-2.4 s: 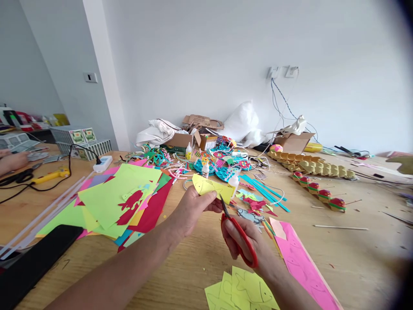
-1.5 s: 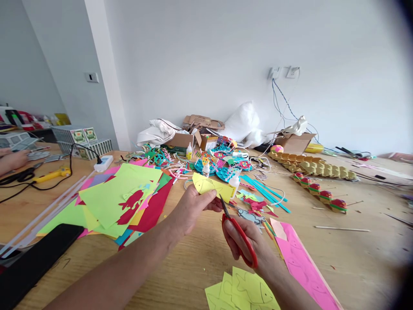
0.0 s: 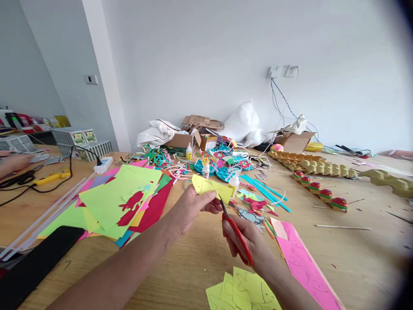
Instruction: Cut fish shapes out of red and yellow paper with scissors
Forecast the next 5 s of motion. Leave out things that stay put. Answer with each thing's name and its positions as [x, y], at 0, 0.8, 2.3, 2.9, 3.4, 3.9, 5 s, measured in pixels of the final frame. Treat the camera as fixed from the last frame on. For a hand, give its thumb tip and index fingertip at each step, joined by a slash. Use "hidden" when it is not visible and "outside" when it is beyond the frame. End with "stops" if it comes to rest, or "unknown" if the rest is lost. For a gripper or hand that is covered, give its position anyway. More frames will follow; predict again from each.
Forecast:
yellow paper with fish outline: [212, 188] [207, 198] [209, 198] [208, 199] [210, 201] [210, 201] [212, 206]
left hand: [219, 193]/[221, 199] [200, 196]/[206, 194] [216, 198]/[215, 197] [220, 199]/[223, 198] [220, 198]/[219, 202] [222, 200]/[217, 199] [218, 200]/[220, 198]
right hand: [218, 220]/[226, 238] [217, 225]/[230, 242] [222, 223]/[231, 247] [225, 221]/[232, 247] [220, 222]/[228, 245] stops

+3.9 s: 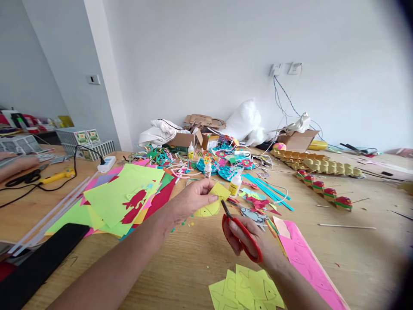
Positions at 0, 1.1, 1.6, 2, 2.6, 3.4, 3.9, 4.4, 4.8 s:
red-handled scissors: [237, 229] [236, 231] [237, 229] [237, 230] [236, 231] [235, 233] [235, 234] [238, 228] [244, 222]
yellow paper with fish outline: [214, 199] [215, 205] [217, 203] [217, 203] [217, 204] [214, 207] [214, 208] [222, 203] [231, 196]
left hand: [225, 199]/[220, 197] [221, 199]/[223, 196] [225, 197]/[223, 199] [224, 198]/[216, 203] [224, 200]/[222, 205] [225, 202]/[227, 206] [227, 204]/[227, 207] [227, 199]/[223, 203] [234, 203]/[230, 199]
right hand: [223, 220]/[233, 241] [221, 220]/[230, 242] [225, 217]/[231, 239] [225, 218]/[230, 239] [225, 219]/[230, 241] [220, 220]/[228, 241] [220, 219]/[226, 240] [227, 212]/[230, 234] [236, 207]/[236, 228]

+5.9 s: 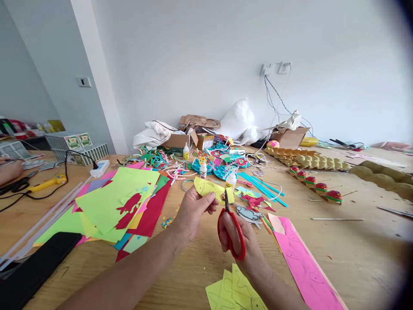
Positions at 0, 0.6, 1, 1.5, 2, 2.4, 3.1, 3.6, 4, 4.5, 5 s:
red-handled scissors: [230, 226] [228, 227] [234, 230] [233, 227] [235, 227] [236, 228] [236, 231] [240, 234] stops
yellow paper with fish outline: [214, 189] [202, 182] [205, 184] [207, 189] [209, 190] [209, 191] [208, 193] [209, 196] [210, 197] stops
left hand: [218, 193]/[215, 195] [211, 187]/[210, 188] [214, 189]/[213, 188] [217, 193]/[215, 190] [219, 195]/[216, 193] [220, 196]/[218, 194] [219, 200]/[218, 198] [217, 202]/[219, 202] [219, 203]/[218, 206] [217, 208]/[221, 208] [218, 209]/[221, 209]
right hand: [222, 212]/[221, 232] [216, 213]/[221, 237] [220, 217]/[228, 241] [219, 213]/[226, 236] [220, 214]/[229, 238] [218, 217]/[231, 239] [221, 220]/[232, 243] [221, 225]/[239, 247] [221, 230]/[242, 250] [223, 227]/[237, 247] [223, 227]/[235, 246]

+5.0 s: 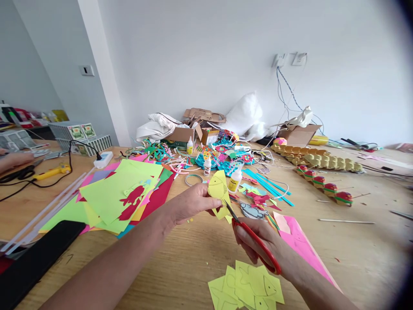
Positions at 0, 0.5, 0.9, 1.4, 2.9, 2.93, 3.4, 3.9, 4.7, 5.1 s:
red-handled scissors: [248, 234] [247, 235] [248, 235] [248, 236] [245, 235] [245, 235] [244, 233] [236, 227] [234, 223] [235, 223]
left hand: [225, 206]/[228, 206] [224, 207]/[229, 209] [224, 203]/[228, 203] [224, 205]/[229, 206] [223, 203]/[226, 202] [222, 202]/[226, 203] [220, 195]/[222, 195] [223, 186]/[221, 184] [228, 189]/[226, 187] [231, 192]/[224, 189]
right hand: [229, 224]/[242, 245] [229, 227]/[251, 248] [229, 226]/[248, 246] [231, 228]/[249, 248] [228, 228]/[247, 246] [228, 228]/[246, 246] [227, 224]/[240, 244] [224, 209]/[228, 240] [224, 207]/[220, 229] [224, 208]/[225, 232]

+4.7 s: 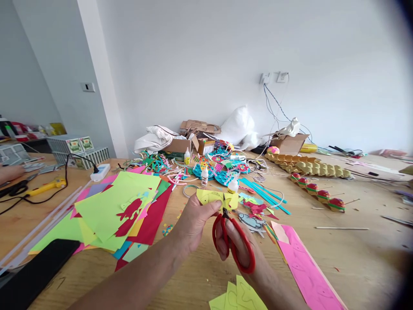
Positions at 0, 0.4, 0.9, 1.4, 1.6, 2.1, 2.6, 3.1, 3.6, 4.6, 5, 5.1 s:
left hand: [224, 201]/[222, 198] [227, 203]/[220, 200] [227, 203]/[220, 201] [228, 204]/[220, 201] [226, 204]/[220, 201] [224, 204]/[218, 199] [223, 206]/[218, 200] [218, 208]/[216, 202] [223, 207]/[217, 205] [219, 209]/[215, 207] stops
right hand: [221, 219]/[219, 242] [222, 219]/[223, 244] [220, 221]/[221, 242] [221, 221]/[224, 243] [222, 222]/[225, 244] [223, 222]/[227, 245] [221, 224]/[227, 247] [217, 228]/[224, 247] [221, 225]/[229, 251] [217, 230]/[226, 249] stops

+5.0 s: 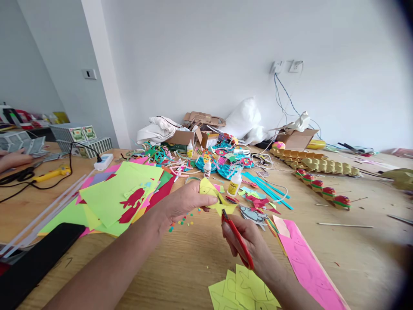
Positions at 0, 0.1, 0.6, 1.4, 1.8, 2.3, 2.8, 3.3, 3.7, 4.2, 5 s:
yellow paper with fish outline: [216, 196] [216, 197] [217, 198] [217, 196] [224, 200] [225, 201] [227, 201] [226, 201] [225, 202] stops
left hand: [223, 202]/[220, 200] [222, 201]/[219, 199] [223, 198]/[222, 199] [223, 195]/[218, 197] [230, 198]/[222, 198] [232, 199]/[227, 197] [233, 200]/[230, 201] [233, 198]/[228, 202] [231, 199]/[226, 204] [230, 201]/[224, 201] [229, 202]/[222, 204]
right hand: [218, 222]/[227, 240] [218, 222]/[227, 240] [219, 220]/[226, 240] [221, 219]/[227, 242] [227, 217]/[228, 241] [228, 218]/[227, 244] [228, 217]/[228, 241] [228, 215]/[232, 244] [226, 217]/[232, 245] [224, 219]/[234, 248] [224, 221]/[232, 248]

